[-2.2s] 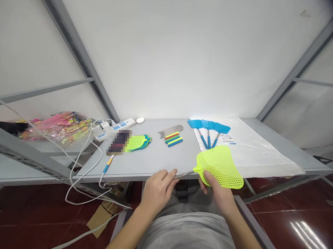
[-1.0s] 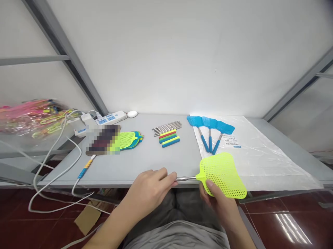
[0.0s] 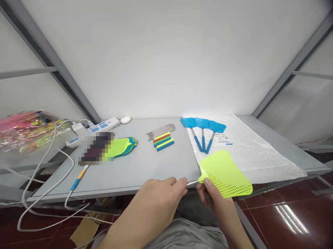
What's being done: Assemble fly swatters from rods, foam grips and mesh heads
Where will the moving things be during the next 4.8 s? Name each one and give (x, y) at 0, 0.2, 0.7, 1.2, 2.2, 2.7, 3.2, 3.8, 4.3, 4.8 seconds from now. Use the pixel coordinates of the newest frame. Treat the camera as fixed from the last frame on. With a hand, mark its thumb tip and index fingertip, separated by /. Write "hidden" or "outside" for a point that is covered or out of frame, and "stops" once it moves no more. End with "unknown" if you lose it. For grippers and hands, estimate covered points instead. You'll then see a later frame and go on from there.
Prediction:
neon yellow telescopic fly swatter: (202, 179) (205, 188) (196, 191) (196, 190) (201, 169) (244, 170) (261, 196) (272, 184) (257, 194) (207, 193)
left hand: (183, 193)/(184, 196) (193, 197)/(195, 202) (191, 197)/(195, 211) (183, 200)/(187, 218) (182, 200)/(183, 219) (184, 209)/(173, 227) (161, 214)/(150, 226) (164, 202)/(153, 206) (127, 182)/(115, 192) (5, 214)/(4, 224)
right hand: (203, 178)/(198, 190) (205, 178)/(203, 195) (196, 183)/(198, 192) (201, 179)/(202, 186) (195, 172)/(193, 179) (237, 167)/(229, 177) outside/(324, 183) (252, 181)/(241, 186) (279, 179)/(263, 183) (226, 178)/(215, 180)

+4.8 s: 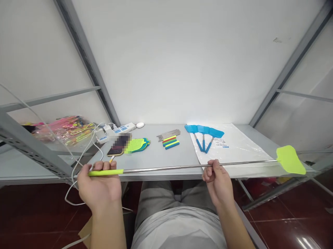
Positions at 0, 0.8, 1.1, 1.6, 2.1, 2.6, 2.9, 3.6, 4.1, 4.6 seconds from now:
neon yellow telescopic fly swatter: (200, 166) (194, 167) (194, 168) (190, 166) (186, 166) (191, 166) (189, 165) (189, 165) (186, 171) (195, 165)
left hand: (92, 164)/(91, 169) (121, 170)/(133, 172) (132, 174)/(145, 174) (139, 172)/(152, 170) (122, 171)/(135, 168) (127, 165)/(136, 165) (146, 164)/(155, 167) (154, 165)/(159, 165) (145, 164)/(151, 166) (172, 173)/(173, 175)
right hand: (214, 160)/(208, 164) (210, 167)/(207, 170) (203, 169)/(199, 172) (185, 167)/(182, 168) (217, 163)/(214, 164) (230, 164)/(228, 165) (212, 165)/(208, 167) (203, 169)/(197, 172) (199, 170)/(196, 176) (201, 165)/(196, 164)

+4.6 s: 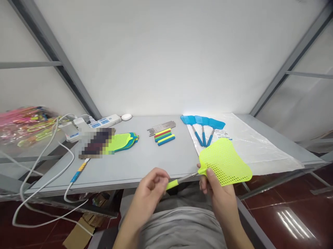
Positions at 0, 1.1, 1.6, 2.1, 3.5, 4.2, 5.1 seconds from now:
neon yellow telescopic fly swatter: (201, 172) (196, 121) hidden hidden (183, 115) stops
telescopic metal rod: hidden hidden hidden hidden hidden (152, 132) (184, 119)
left hand: (167, 181)/(168, 183) (199, 133)/(195, 130) unknown
right hand: (207, 168)/(199, 165) (214, 153)/(217, 149) (212, 155)/(216, 147) (212, 155)/(216, 147) (161, 152)/(159, 148) (144, 133)/(142, 130) (183, 106)/(181, 111)

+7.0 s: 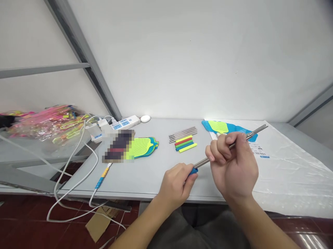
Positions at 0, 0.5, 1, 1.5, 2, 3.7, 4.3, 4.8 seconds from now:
telescopic metal rod: (229, 147) (233, 160) (237, 162) (206, 160) (198, 166) hidden (132, 152) (132, 152)
blue foam grip: (191, 172) (197, 176) (213, 169) (180, 162) (171, 166) hidden (133, 164) (133, 165)
left hand: (194, 174)/(196, 173) (199, 179)/(201, 169) (193, 145)/(211, 149) (143, 147)/(145, 155) (152, 146)/(171, 150) unknown
right hand: (247, 131)/(232, 145) (251, 149)/(242, 158) (250, 154)/(241, 163) (206, 157)/(202, 159) (213, 157)/(203, 168) (156, 159)/(153, 156) (154, 154)/(151, 154) (172, 155)/(164, 155)

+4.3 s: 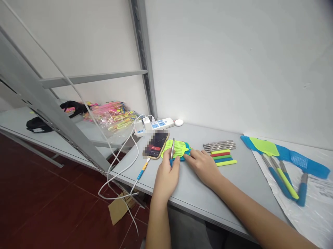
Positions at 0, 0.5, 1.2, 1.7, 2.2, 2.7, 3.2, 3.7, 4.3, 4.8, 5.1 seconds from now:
telescopic metal rod: (172, 151) (173, 151) (245, 196) (246, 186) (243, 186) (243, 189) (243, 193) (235, 188) (243, 190) (242, 193) (248, 194)
blue foam grip: (171, 163) (172, 164) (232, 199) (235, 191) (231, 194) (224, 190) (217, 186) (209, 183) (222, 186) (219, 192) (227, 195)
blue mesh swatter head: (183, 156) (195, 155) (302, 175) (305, 185) (312, 185) (308, 185) (314, 199) (296, 198) (314, 201) (312, 198) (309, 196)
left hand: (178, 156)/(175, 148) (179, 156)/(175, 148) (250, 197)/(255, 193) (248, 191)/(249, 181) (247, 190)/(247, 182) (248, 192)/(247, 185) (241, 195)/(245, 187) (230, 188)/(237, 185) (224, 190)/(222, 182) (194, 162)/(207, 171) (196, 158)/(212, 168)
right hand: (190, 158)/(186, 157) (215, 165)/(205, 163) (315, 196)/(306, 199) (297, 197)/(291, 206) (296, 196)/(289, 204) (297, 197)/(292, 208) (285, 204)/(297, 223) (274, 203)/(284, 229) (286, 194)/(285, 213) (286, 193)/(287, 214) (283, 192)/(283, 214)

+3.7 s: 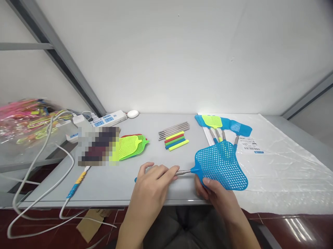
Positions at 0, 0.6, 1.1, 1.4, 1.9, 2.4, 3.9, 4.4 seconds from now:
telescopic metal rod: (177, 173) (183, 173) (183, 176) (184, 177) (188, 176) (212, 180) outside outside
blue foam grip: (151, 177) (165, 176) (162, 183) (163, 186) (166, 183) hidden hidden outside
blue mesh swatter head: (220, 166) (231, 164) (230, 162) (228, 161) (234, 162) (288, 176) outside hidden
left hand: (171, 175)/(179, 170) (165, 180)/(166, 171) (124, 163)/(142, 168) (130, 156)/(149, 163) (136, 154)/(161, 163) (222, 184)/(207, 177) outside outside
right hand: (205, 176)/(212, 196) (214, 164)/(214, 181) (215, 163)/(215, 181) (213, 163)/(213, 182) (216, 164)/(217, 185) (256, 173)/(254, 199) outside outside

